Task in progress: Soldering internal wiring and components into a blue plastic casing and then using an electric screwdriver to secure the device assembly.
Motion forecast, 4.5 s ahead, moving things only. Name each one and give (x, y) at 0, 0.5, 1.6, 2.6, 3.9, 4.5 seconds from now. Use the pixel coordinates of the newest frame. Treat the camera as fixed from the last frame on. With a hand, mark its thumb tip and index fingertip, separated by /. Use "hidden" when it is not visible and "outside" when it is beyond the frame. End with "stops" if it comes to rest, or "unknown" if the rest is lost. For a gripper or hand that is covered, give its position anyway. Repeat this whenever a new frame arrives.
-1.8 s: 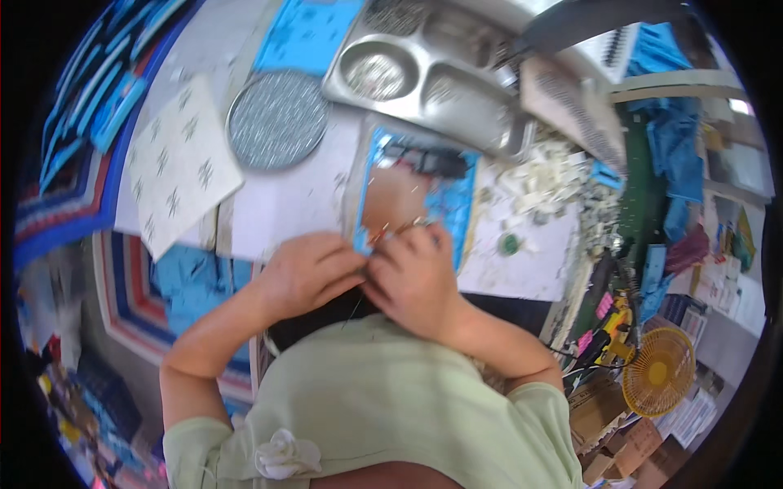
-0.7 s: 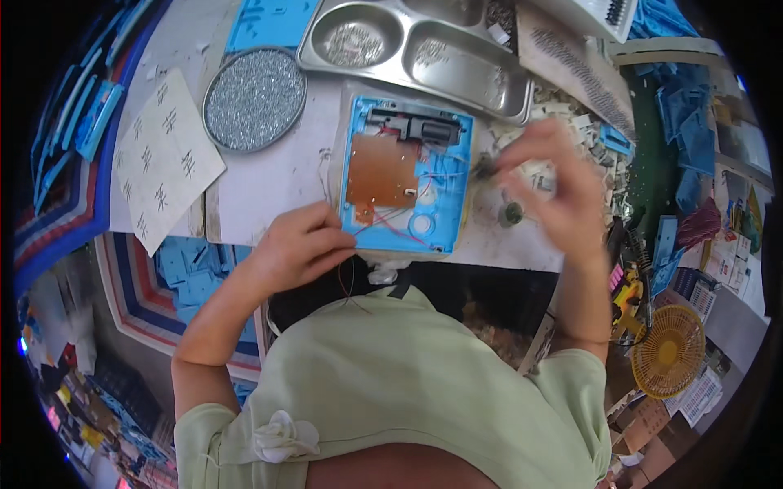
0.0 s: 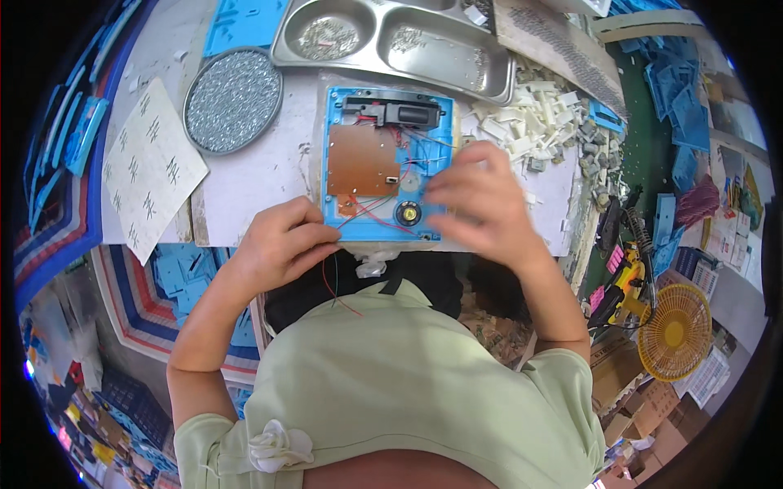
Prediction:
white plastic latch piece: hidden (500, 129) (458, 180) (528, 251) (424, 182) (443, 186)
small metal spring: hidden hidden (425, 188) (504, 261) (398, 181) hidden
left hand: (328, 249)/(333, 235) (389, 52)/(387, 47) (407, 191)/(421, 180) (422, 167)/(422, 156) (399, 161)/(392, 159) (395, 171)/(403, 149)
right hand: (433, 221)/(438, 202) (497, 140)/(498, 120) (436, 190)/(461, 173) (535, 264)/(510, 235) (438, 196)/(440, 176) (535, 177)/(543, 164)

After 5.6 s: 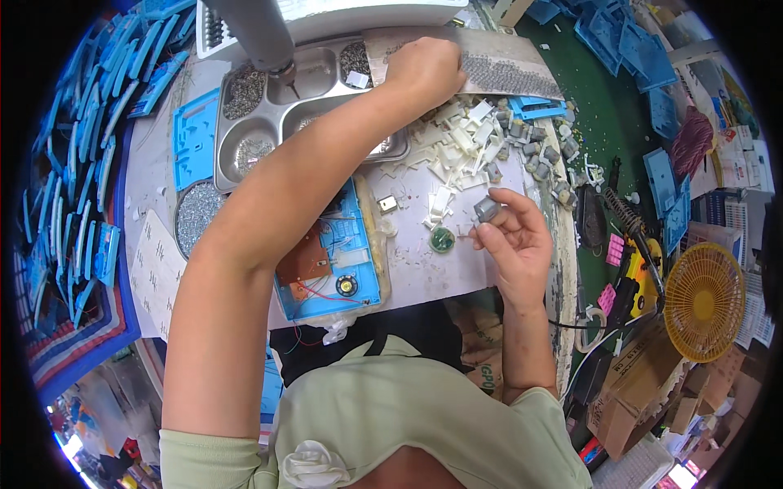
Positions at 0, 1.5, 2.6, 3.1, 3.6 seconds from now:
grey plastic button piece: (487, 209) (397, 274) (380, 294) (425, 244) (368, 214)
small metal spring: hidden (379, 291) (362, 300) (355, 260) (349, 226)
left hand: (457, 74)/(447, 68) (374, 297)/(366, 275) (353, 300)/(349, 296) (313, 242)/(327, 218) (307, 246)/(305, 234)
right hand: (478, 229)/(489, 189) (391, 292)/(380, 249) (381, 306)/(365, 297) (424, 259)/(421, 241) (372, 226)/(366, 205)

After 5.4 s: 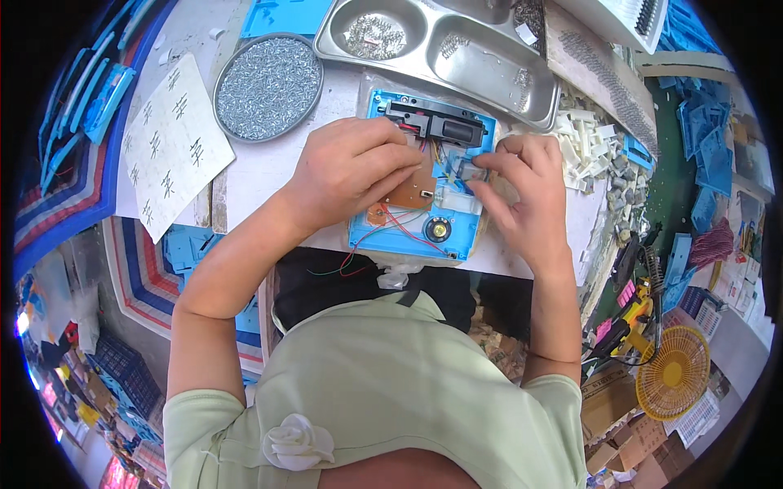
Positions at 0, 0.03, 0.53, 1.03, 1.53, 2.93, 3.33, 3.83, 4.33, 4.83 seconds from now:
left hand: (407, 169)/(416, 156) (406, 169)/(416, 156) (405, 167)/(410, 157) (423, 153)/(441, 125) (446, 175)/(459, 167) stops
right hand: (479, 186)/(484, 163) (478, 186)/(484, 163) (481, 184)/(484, 159) (479, 165)/(482, 153) (558, 203)/(563, 195) (534, 258)/(554, 237) (515, 249)/(538, 232) (511, 246)/(535, 229) (512, 246)/(534, 227) (523, 247)/(546, 229)

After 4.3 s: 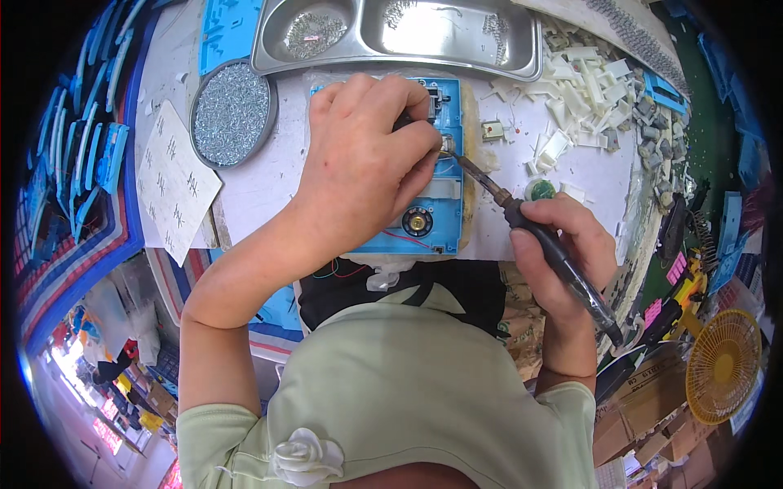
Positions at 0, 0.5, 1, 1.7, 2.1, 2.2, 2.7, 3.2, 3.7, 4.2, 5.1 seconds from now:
black soldering iron: (544, 241) (557, 241) (561, 240) (556, 234) (547, 235) (544, 234) (525, 246) (533, 245) (553, 229) (490, 142) (444, 109)
thin blue wire: hidden hidden hidden hidden hidden hidden hidden hidden (344, 155) (362, 140) (397, 114)
left hand: (415, 160)/(428, 146) (417, 160)/(429, 145) (418, 161)/(425, 149) (422, 145)/(430, 135) (419, 149)/(429, 140) (417, 150)/(427, 140) (416, 150)/(426, 140) (417, 150)/(427, 140) (310, 146)/(320, 117) (386, 127)/(393, 112) (385, 131)/(384, 119)
right hand: (508, 231)/(529, 205) (522, 231)/(546, 205) (527, 231)/(552, 205) (520, 225)/(545, 199) (509, 221)/(532, 198) (505, 222)/(528, 196) (495, 225)/(510, 213) (504, 225)/(520, 211) (525, 218)/(545, 196) (441, 167)/(466, 102) (401, 120)/(396, 55)

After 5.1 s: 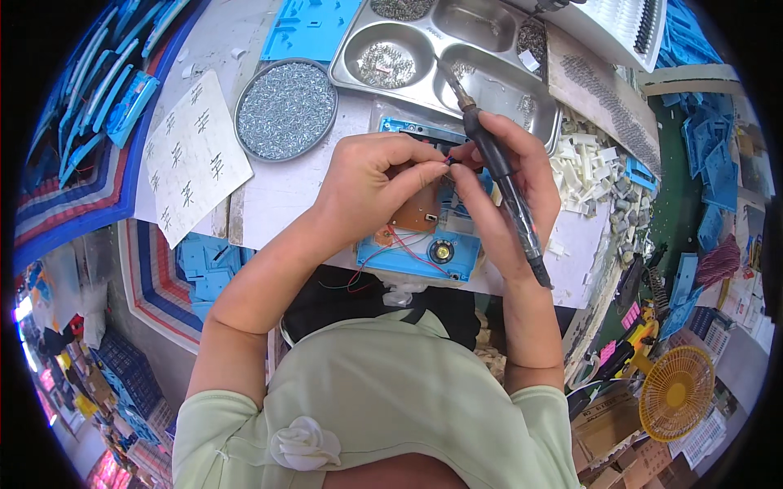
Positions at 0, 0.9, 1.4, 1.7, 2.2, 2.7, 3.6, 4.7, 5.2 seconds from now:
black soldering iron: (497, 169) (542, 237) (517, 251) (510, 251) (508, 252) (519, 249) (511, 241) (536, 261) (566, 264)
left hand: (438, 171)/(435, 161) (435, 177)/(422, 177) (434, 177)/(419, 174) (432, 176)/(420, 174) (432, 175)/(420, 173) (432, 175)/(420, 173) (434, 172)/(423, 172) (434, 172)/(420, 171) (446, 199)/(436, 185)
right hand: (457, 167)/(477, 120) (520, 238)/(548, 216) (495, 249)/(514, 227) (487, 248)/(503, 227) (487, 248)/(496, 232) (501, 249)/(515, 225) (489, 239)/(500, 217) (514, 260)/(530, 240) (548, 263)/(571, 247)

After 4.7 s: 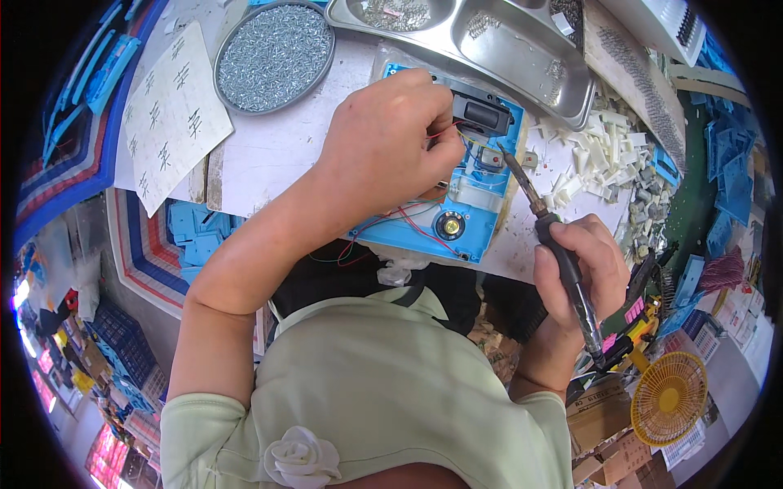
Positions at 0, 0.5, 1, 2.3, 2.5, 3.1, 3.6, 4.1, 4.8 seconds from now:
black soldering iron: (559, 249) (590, 256) (598, 266) (517, 190) (523, 190) (523, 195) (558, 286) (547, 275) (546, 270)
thin white wire: hidden hidden hidden (474, 183) (478, 183) (481, 183) (456, 212) stops
left hand: (446, 131)/(429, 129) (460, 164)/(449, 147) (484, 178)/(489, 173) (461, 185)/(461, 173) (463, 186)/(461, 175) (467, 184)/(467, 174) (442, 205)/(446, 197) stops
right hand: (534, 244)/(556, 225) (569, 251)/(599, 237) (578, 257)/(608, 246) (486, 185)/(512, 151) (491, 183)/(522, 152) (490, 188)/(527, 159) (536, 285)/(547, 260) (522, 275)/(531, 249) (518, 270)/(528, 245)

